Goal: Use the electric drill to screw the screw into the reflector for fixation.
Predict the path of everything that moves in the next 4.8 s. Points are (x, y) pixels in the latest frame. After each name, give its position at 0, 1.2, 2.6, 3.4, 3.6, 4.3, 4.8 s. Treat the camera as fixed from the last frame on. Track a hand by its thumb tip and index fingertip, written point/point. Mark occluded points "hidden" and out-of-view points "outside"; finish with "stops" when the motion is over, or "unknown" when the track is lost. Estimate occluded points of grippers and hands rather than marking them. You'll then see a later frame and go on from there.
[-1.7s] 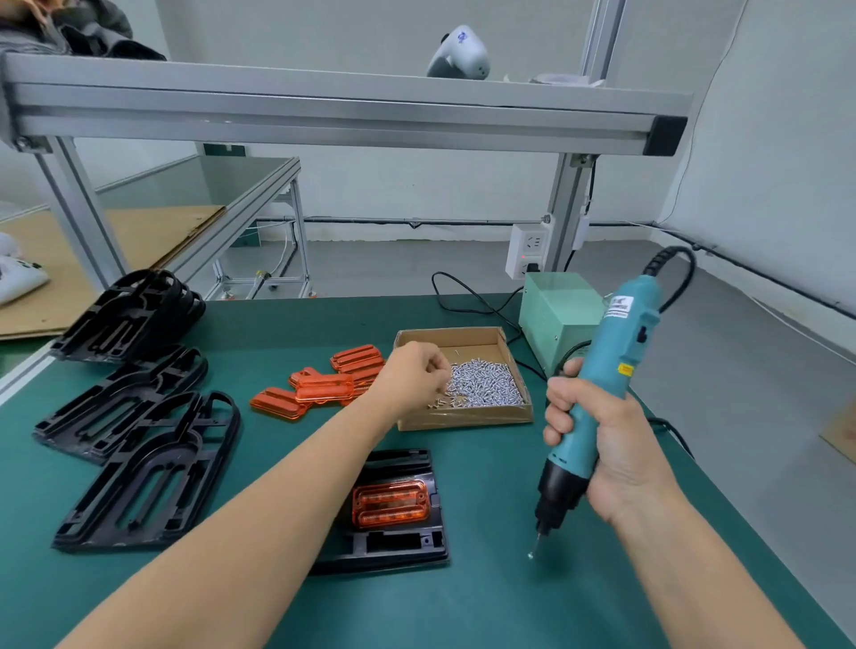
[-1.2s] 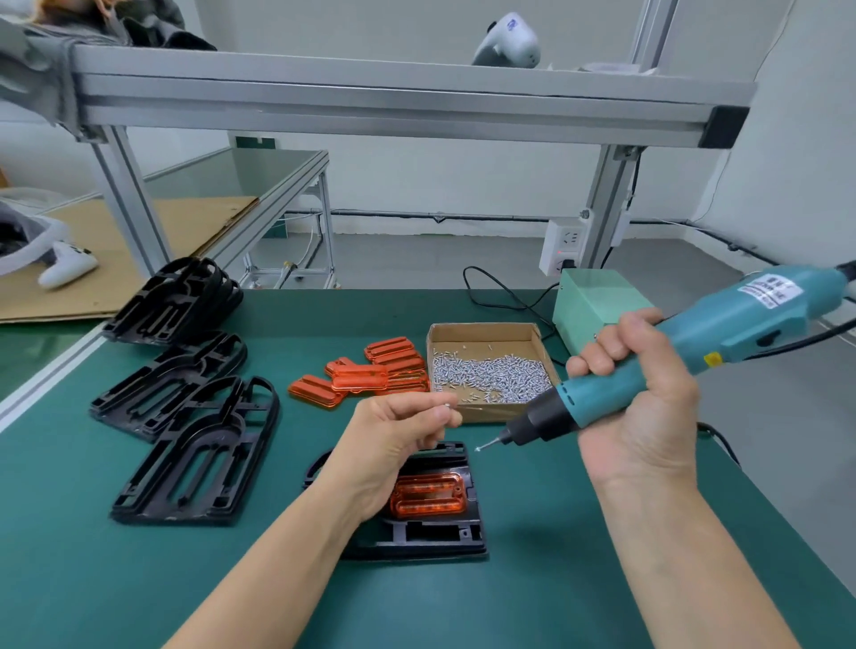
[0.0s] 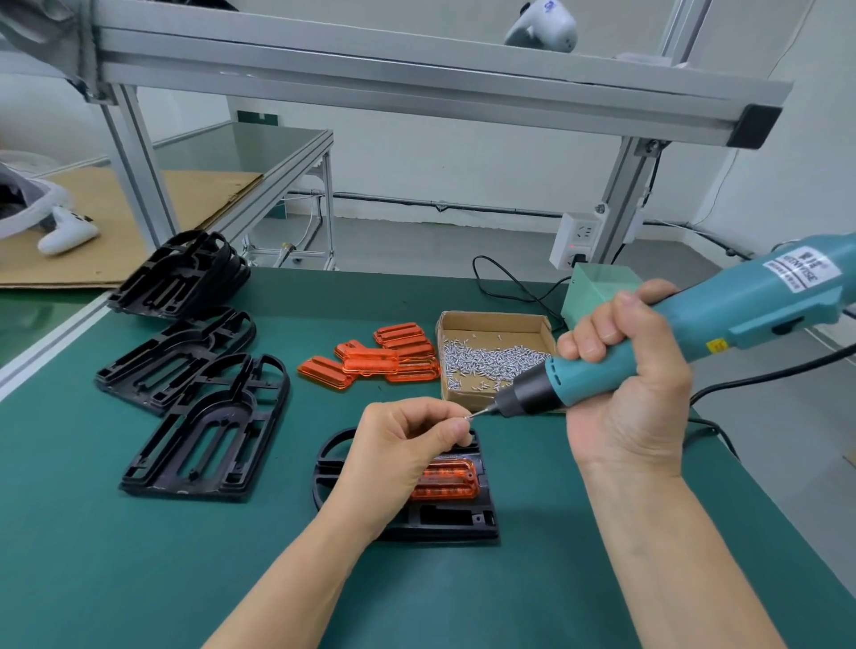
teal electric screwdriver: (682, 331) (593, 330) (540, 325) (560, 296) (652, 260) (691, 370) (680, 375)
small silver screw: (469, 418) (474, 468) (464, 472) hidden hidden hidden hidden
left hand: (470, 423)/(478, 421) (437, 459)/(468, 478) (425, 461)/(465, 470) (430, 456)/(465, 468) (438, 454)/(468, 465) (490, 381)/(493, 382) (473, 371)/(472, 378)
right hand: (607, 301)/(638, 299) (521, 336)/(545, 326) (473, 357)/(486, 338) (484, 338)/(496, 307) (559, 279)/(586, 256) (613, 342)/(640, 344) (606, 351)/(635, 354)

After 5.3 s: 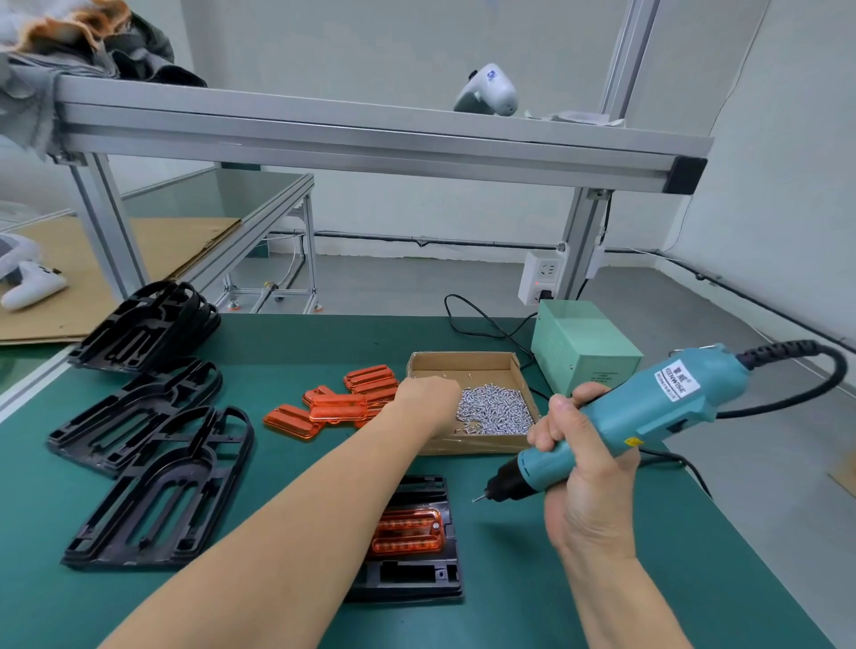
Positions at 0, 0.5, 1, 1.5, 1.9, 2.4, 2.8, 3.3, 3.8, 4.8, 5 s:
teal electric screwdriver: (622, 422) (629, 425) (638, 432) (627, 438) (607, 410) (576, 398) (571, 399) (563, 397) (557, 402) (462, 385) (448, 380)
small silver screw: hidden hidden hidden hidden (380, 462) (384, 476) (382, 473) (377, 472) (377, 472) (349, 529) (348, 532)
left hand: (441, 410)/(436, 416) (464, 426)/(474, 421) (457, 417)/(471, 421) (438, 415)/(440, 395) (385, 480)/(377, 457) (381, 481)/(370, 461) (383, 483)/(368, 467) (376, 479)/(363, 465) (375, 480)/(357, 471) (350, 487)/(360, 478) (350, 486)/(360, 476)
right hand: (548, 400)/(574, 397) (558, 404)/(585, 405) (563, 412)/(591, 412) (565, 415)/(591, 414) (551, 382)/(579, 382) (523, 363)/(548, 362) (516, 363)/(540, 362) (509, 365)/(535, 361) (494, 375)/(516, 368) (394, 399)/(413, 386) (380, 398)/(396, 387)

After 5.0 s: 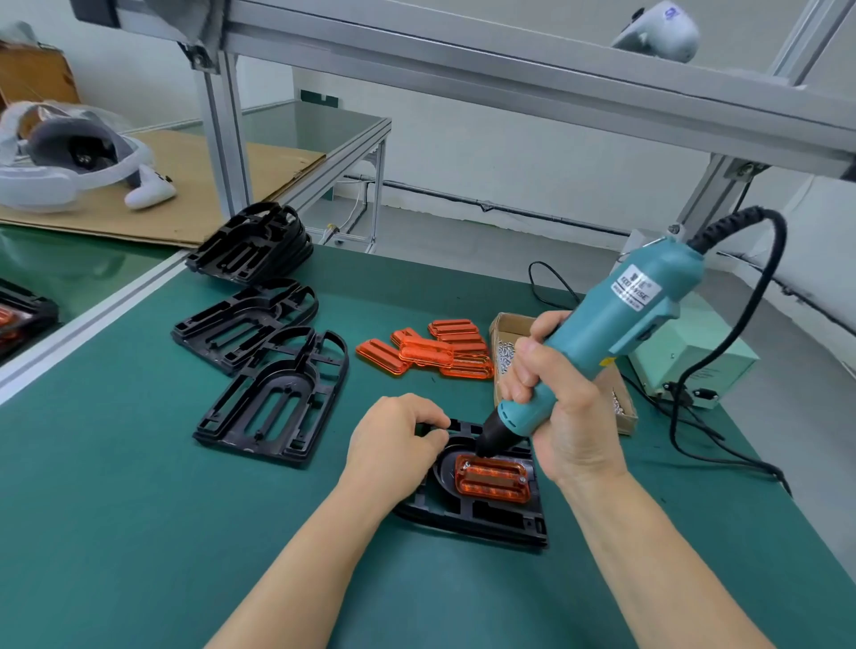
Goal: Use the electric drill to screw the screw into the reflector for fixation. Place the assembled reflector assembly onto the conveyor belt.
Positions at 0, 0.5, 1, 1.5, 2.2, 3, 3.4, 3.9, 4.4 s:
teal electric screwdriver: hidden hidden hidden hidden hidden hidden (745, 223) outside outside
left hand: (441, 425)/(451, 418) (443, 424)/(450, 418) (444, 425)/(452, 417) (444, 426)/(451, 405) (447, 427)/(453, 405) (454, 430)/(461, 412) stops
right hand: (511, 345)/(533, 337) (454, 348)/(470, 335) (426, 363)/(435, 335) (446, 358)/(465, 345) (441, 367)/(462, 353) (492, 339)/(508, 331) (579, 250)/(612, 243) (818, 339)/(834, 370) (746, 446)/(761, 467)

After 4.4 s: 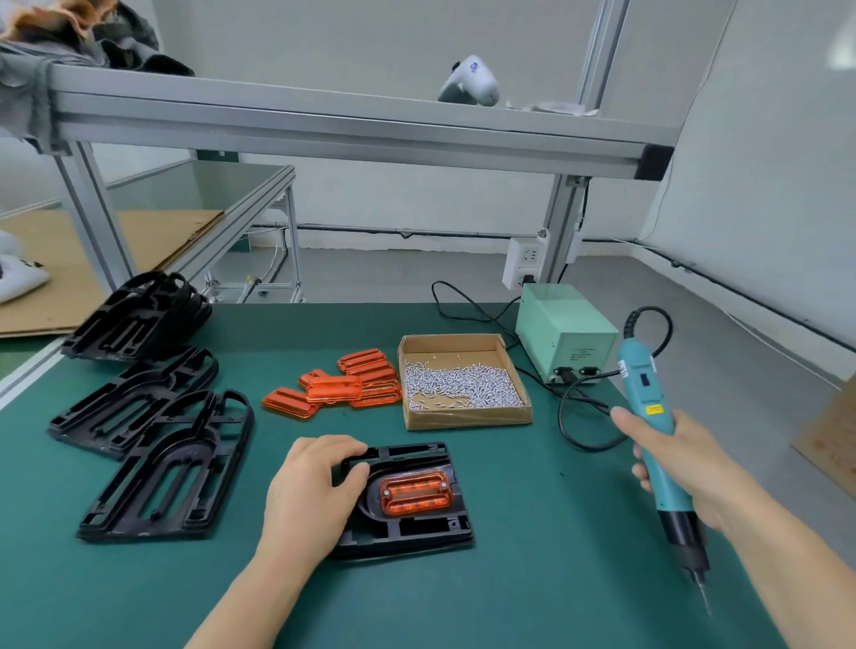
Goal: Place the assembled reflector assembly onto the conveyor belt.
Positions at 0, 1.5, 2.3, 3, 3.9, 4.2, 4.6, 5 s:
teal electric screwdriver: (659, 448) (601, 485) (495, 488) stops
black base with orange reflector: (396, 499) (393, 497) (383, 503) (364, 497) outside outside outside outside
left hand: (360, 456)/(366, 437) (366, 450)/(369, 435) (373, 542)/(351, 460) (328, 520)/(282, 439) outside outside outside outside
right hand: (609, 410)/(628, 425) (555, 420)/(582, 391) (397, 454)/(380, 423) (375, 461)/(369, 432) outside/(5, 398) outside outside outside

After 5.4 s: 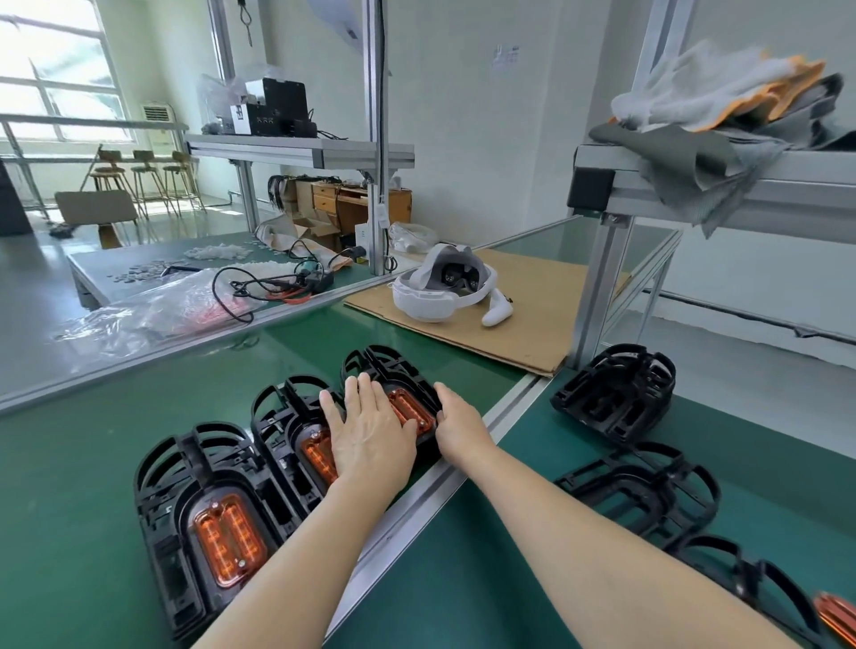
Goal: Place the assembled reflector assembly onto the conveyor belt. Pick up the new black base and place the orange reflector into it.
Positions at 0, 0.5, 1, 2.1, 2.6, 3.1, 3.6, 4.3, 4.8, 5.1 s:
black plastic base: (738, 589) (738, 589) (738, 589) outside outside outside outside outside outside outside
left hand: (409, 408)/(369, 368) (427, 406)/(391, 366) (532, 463)/(507, 412) (731, 627)/(668, 543) outside/(703, 569) outside outside outside outside outside
right hand: (441, 413)/(435, 388) (450, 424)/(454, 400) (555, 478)/(557, 429) outside outside outside outside outside outside outside

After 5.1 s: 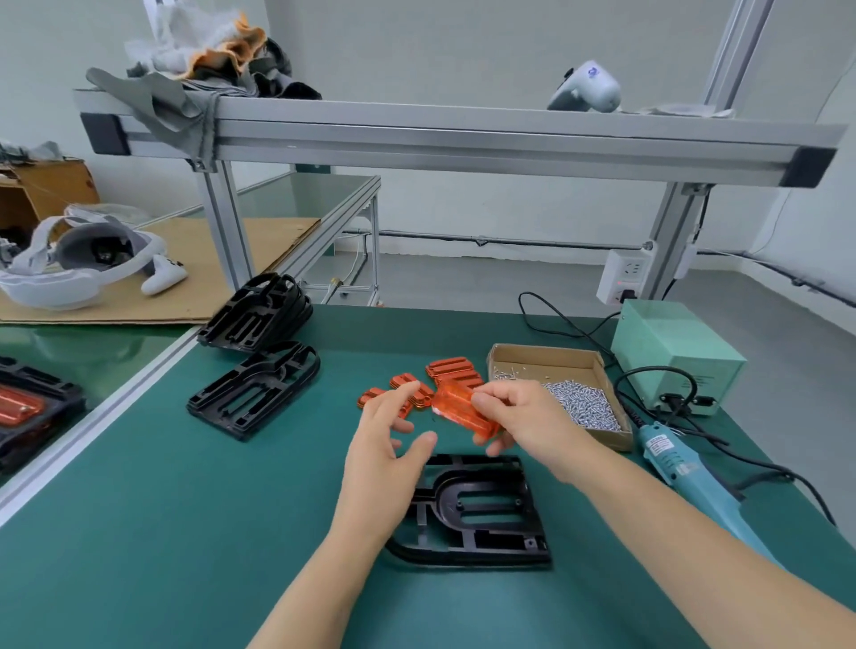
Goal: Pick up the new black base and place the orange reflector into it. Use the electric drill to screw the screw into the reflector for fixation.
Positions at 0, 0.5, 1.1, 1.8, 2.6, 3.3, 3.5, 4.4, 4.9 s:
teal electric screwdriver: (704, 495) (704, 495) (704, 495) (704, 495) (704, 495) (704, 495) (704, 495) (724, 520) (727, 508)
orange reflector: (465, 408) (491, 455) (477, 439) (490, 491) (489, 500) (489, 503) (488, 502) (480, 506) (480, 506)
left hand: (432, 434)/(427, 382) (475, 480)/(477, 419) (485, 453)/(499, 428) (442, 460)/(460, 443) (464, 474)/(472, 448) (469, 490)/(482, 473) (467, 490)/(485, 488) (512, 403)/(517, 402) (514, 405)/(519, 411)
right hand: (473, 398)/(459, 408) (493, 435)/(493, 445) (493, 458)/(498, 458) (514, 474)/(511, 482) (518, 477)/(520, 492) (556, 460)/(553, 456) (599, 476)/(593, 463) (687, 524)/(709, 467) (702, 530)/(713, 486)

